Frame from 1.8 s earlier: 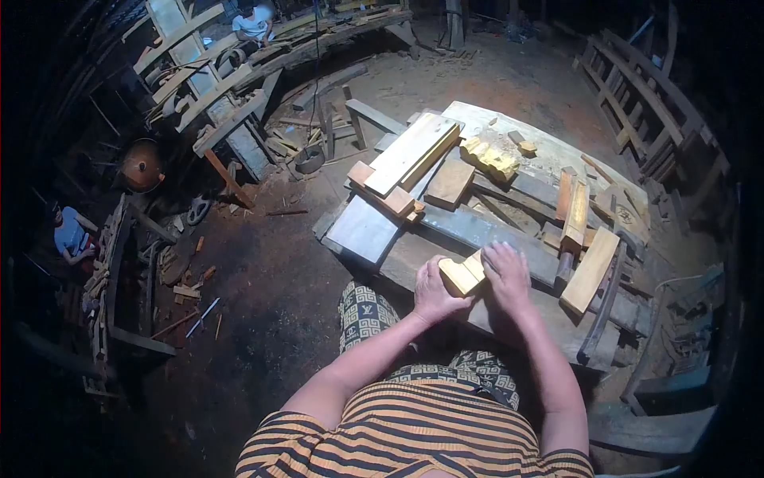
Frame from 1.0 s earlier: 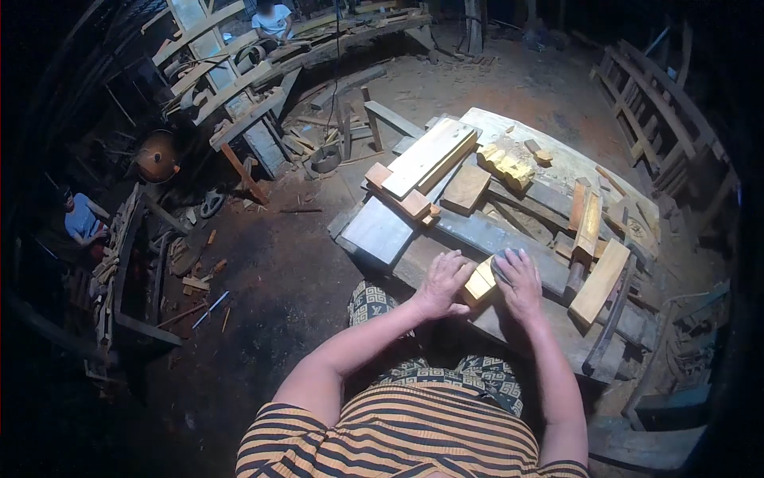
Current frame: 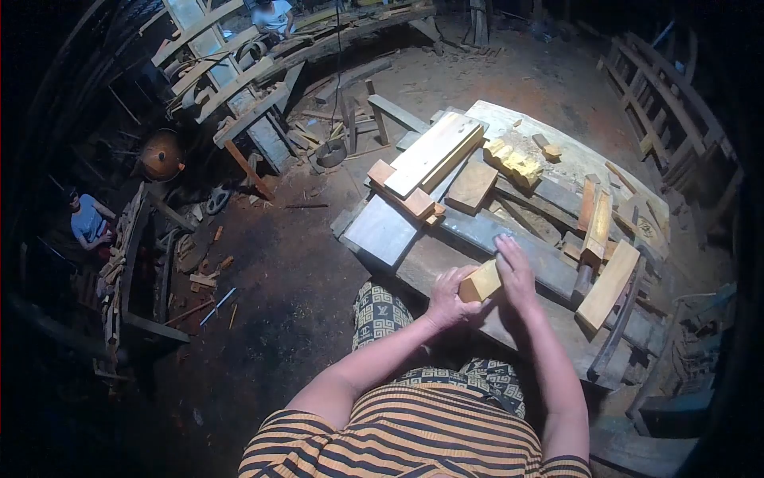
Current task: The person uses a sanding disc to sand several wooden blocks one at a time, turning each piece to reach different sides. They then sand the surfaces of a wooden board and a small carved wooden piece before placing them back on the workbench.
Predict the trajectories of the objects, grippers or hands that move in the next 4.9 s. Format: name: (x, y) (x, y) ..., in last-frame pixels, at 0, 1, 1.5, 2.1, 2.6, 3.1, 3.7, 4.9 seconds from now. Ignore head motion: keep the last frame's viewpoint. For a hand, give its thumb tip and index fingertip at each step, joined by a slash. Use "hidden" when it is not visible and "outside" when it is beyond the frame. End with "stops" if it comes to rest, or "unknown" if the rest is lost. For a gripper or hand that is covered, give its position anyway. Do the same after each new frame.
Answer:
small carved wooden block: (481, 282) (483, 274) (468, 272) (477, 272) (470, 264) (466, 267) (484, 259) (467, 262)
gray sanding disc: (503, 245) (511, 262) (482, 257) (505, 257) (478, 267) (485, 257) (451, 272) (495, 260)
left hand: (484, 301)/(475, 268) (486, 290)/(476, 270) (457, 266)/(474, 271) (453, 264)/(473, 274) (444, 261)/(470, 278) (447, 263)/(466, 275) (448, 273)/(462, 272) (438, 254)/(460, 260)
right hand: (495, 259)/(494, 241) (512, 265)/(511, 249) (476, 276)/(478, 253) (503, 266)/(502, 248) (470, 291)/(471, 267) (475, 277)/(478, 254) (449, 297)/(444, 274) (492, 280)/(494, 256)

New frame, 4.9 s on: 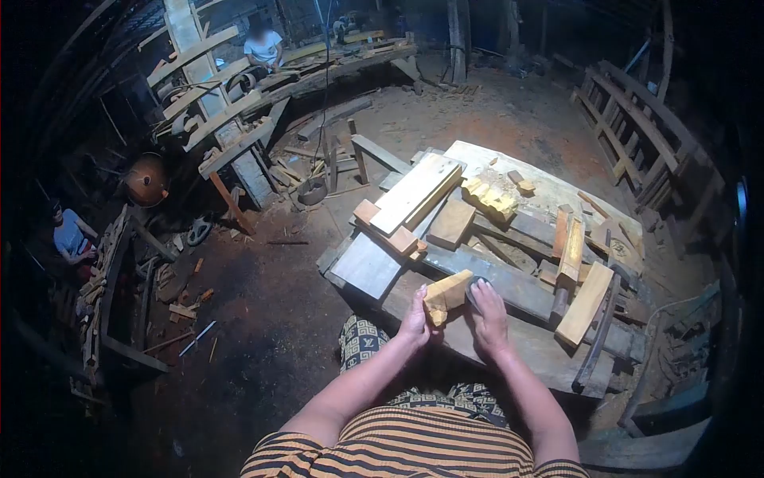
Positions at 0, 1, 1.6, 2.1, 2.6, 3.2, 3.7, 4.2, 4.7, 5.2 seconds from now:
small carved wooden block: (449, 293) (445, 300) (446, 299) (446, 299) (445, 300) (462, 264) (532, 224) (537, 217) (529, 220) (529, 220)
long grooved wooden block: (571, 252) (571, 252) (571, 252) (571, 252) (571, 252) (571, 252) (571, 252) (571, 252) (572, 246) (506, 240)
gray sanding disc: (475, 289) (483, 295) (482, 295) (483, 295) (484, 297) (481, 306) (483, 304) (481, 305) (488, 304) (496, 302)
left hand: (422, 287)/(442, 291) (419, 290)/(440, 294) (419, 292)/(439, 298) (420, 292)/(440, 298) (417, 291)/(440, 297) (437, 254)/(457, 269) (530, 222)/(525, 224) (541, 239)/(528, 216) (575, 278)/(559, 246) (474, 251)/(484, 241)
right hand: (474, 308)/(475, 286) (479, 307)/(482, 287) (479, 308)/(482, 288) (479, 309)/(482, 288) (479, 308)/(482, 289) (477, 315)/(483, 310) (481, 316)/(479, 307) (479, 311)/(477, 300) (475, 316)/(481, 295) (493, 301)/(491, 288)

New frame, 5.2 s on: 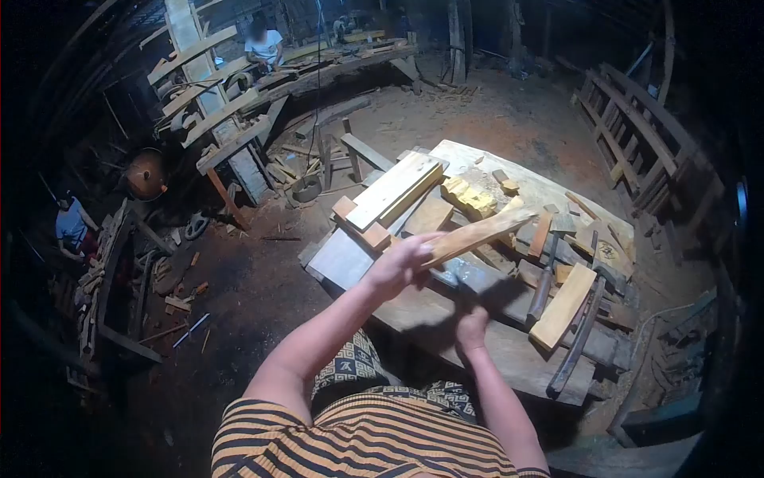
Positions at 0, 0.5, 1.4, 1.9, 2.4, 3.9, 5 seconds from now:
long grooved wooden block: (472, 237) (434, 280) (436, 287) (438, 287) (429, 300) (434, 300) (436, 302)
gray sanding disc: (466, 300) (388, 314) (416, 284) (388, 319) (423, 286) (451, 273) (469, 265)
left hand: (428, 245)/(445, 236) (384, 312)/(397, 303) (403, 332)/(400, 304) (399, 333)/(400, 308) (362, 295)/(404, 301) (389, 307)/(405, 305) (391, 303)/(407, 306)
right hand: (463, 298)/(461, 285) (386, 335)/(375, 311) (412, 306)/(405, 290) (393, 336)/(379, 320) (411, 301)/(408, 287) (441, 292)/(437, 273) (463, 279)/(461, 265)

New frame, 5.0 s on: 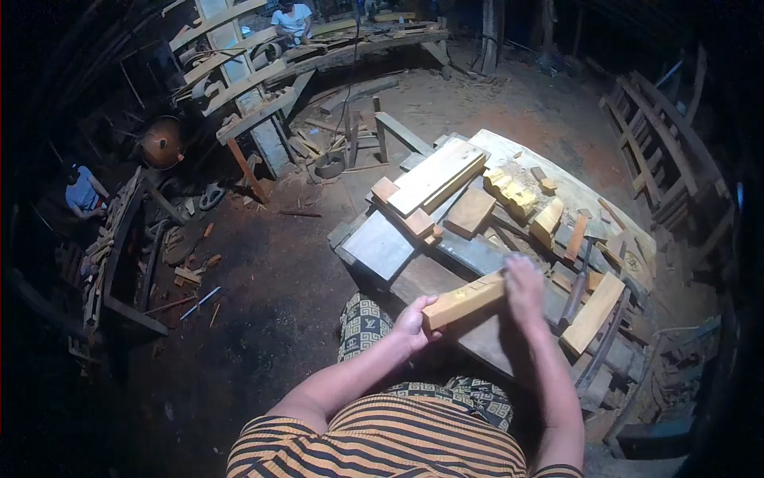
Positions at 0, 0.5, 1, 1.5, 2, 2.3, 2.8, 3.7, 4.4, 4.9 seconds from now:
long grooved wooden block: (474, 298) (474, 299) (476, 298) (496, 298) (493, 305) (490, 311) (482, 318) (476, 315) (473, 320) (479, 314)
gray sanding disc: (514, 264) (495, 281) (493, 284) (442, 309) (466, 308) (543, 293) (491, 308) (524, 300) (533, 302) (544, 310)
left hand: (432, 296)/(447, 300) (427, 290)/(449, 289) (428, 288)/(448, 293) (456, 323)/(458, 298) (447, 339)/(460, 304) (442, 330)/(458, 298) (457, 343)/(446, 293) (444, 336)/(441, 302) (443, 341)/(440, 284) (447, 341)/(447, 308)
right hand: (508, 277)/(506, 263) (485, 294)/(483, 279) (484, 299)/(481, 284) (442, 330)/(433, 310) (465, 331)/(461, 311) (541, 289)/(539, 277) (486, 324)/(485, 306) (520, 299)/(521, 287) (521, 311)/(524, 297) (539, 319)/(539, 305)

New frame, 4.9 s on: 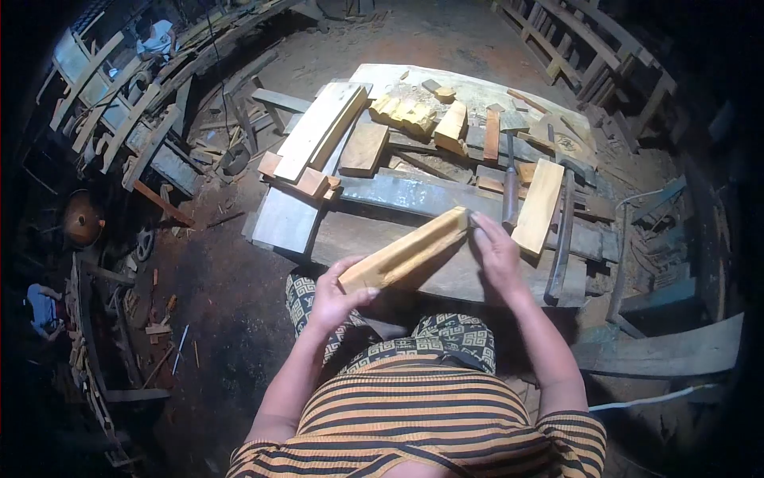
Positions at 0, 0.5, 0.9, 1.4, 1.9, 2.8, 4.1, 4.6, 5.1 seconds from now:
long grooved wooden block: (405, 252) (465, 162) (484, 155) (477, 158) stops
flat rectangular wooden board: (538, 208) (538, 208) (538, 208) (543, 201) (542, 192) (386, 256) (401, 248) (378, 243) (379, 251)
gray sanding disc: (474, 223) (493, 253) (494, 255) hidden hidden (474, 240) (355, 271) (417, 203) (416, 200)
left hand: (376, 295)/(364, 260) (438, 185)/(444, 185) (483, 181)/(471, 175) (548, 248)/(548, 206) (541, 238)/(541, 196) (333, 267)/(363, 264) (324, 269)/(359, 264) (366, 286)/(363, 256) (368, 297)/(362, 260)
right hand: (472, 235)/(467, 219) (502, 252)/(493, 248) (501, 256)/(494, 253) (481, 261)/(486, 250) (486, 258)/(485, 249) (470, 245)/(469, 225) (361, 296)/(349, 278) (416, 214)/(415, 200) (412, 214)/(410, 201)

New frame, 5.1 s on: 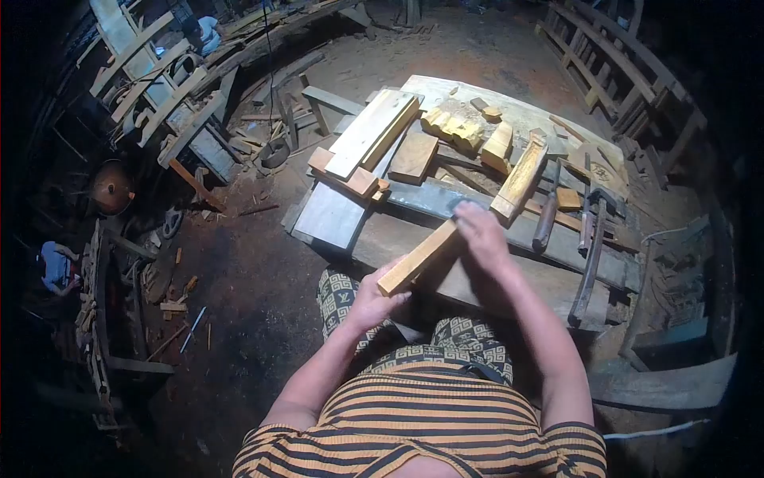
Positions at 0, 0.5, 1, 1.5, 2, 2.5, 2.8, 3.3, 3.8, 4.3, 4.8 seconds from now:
flat rectangular wooden board: (421, 255) (423, 275) (422, 271) (424, 268) (422, 261) (425, 257) (442, 253) (418, 266) (416, 226) (419, 229) (415, 222)
gray sanding disc: (463, 210) (449, 241) (460, 239) (464, 225) (458, 220) (478, 236) (394, 274) (463, 230) (438, 202) (439, 199) (448, 183)
left hand: (409, 296)/(407, 260) (405, 300)/(417, 266) (410, 319)/(388, 269) (408, 309)/(387, 265) (404, 298)/(387, 252) (402, 297)/(388, 251) (402, 298)/(387, 249) (399, 273)/(393, 261) (404, 249)/(406, 220) (401, 257)/(406, 225) (385, 230)/(392, 228)
right hand: (459, 223)/(457, 210) (446, 249)/(442, 240) (459, 250)/(458, 235) (462, 233)/(462, 221) (456, 228)/(453, 215) (464, 254)/(464, 236) (391, 296)/(385, 275) (457, 238)/(458, 222) (429, 210)/(423, 194) (429, 212)/(426, 195) (446, 185)/(442, 170)

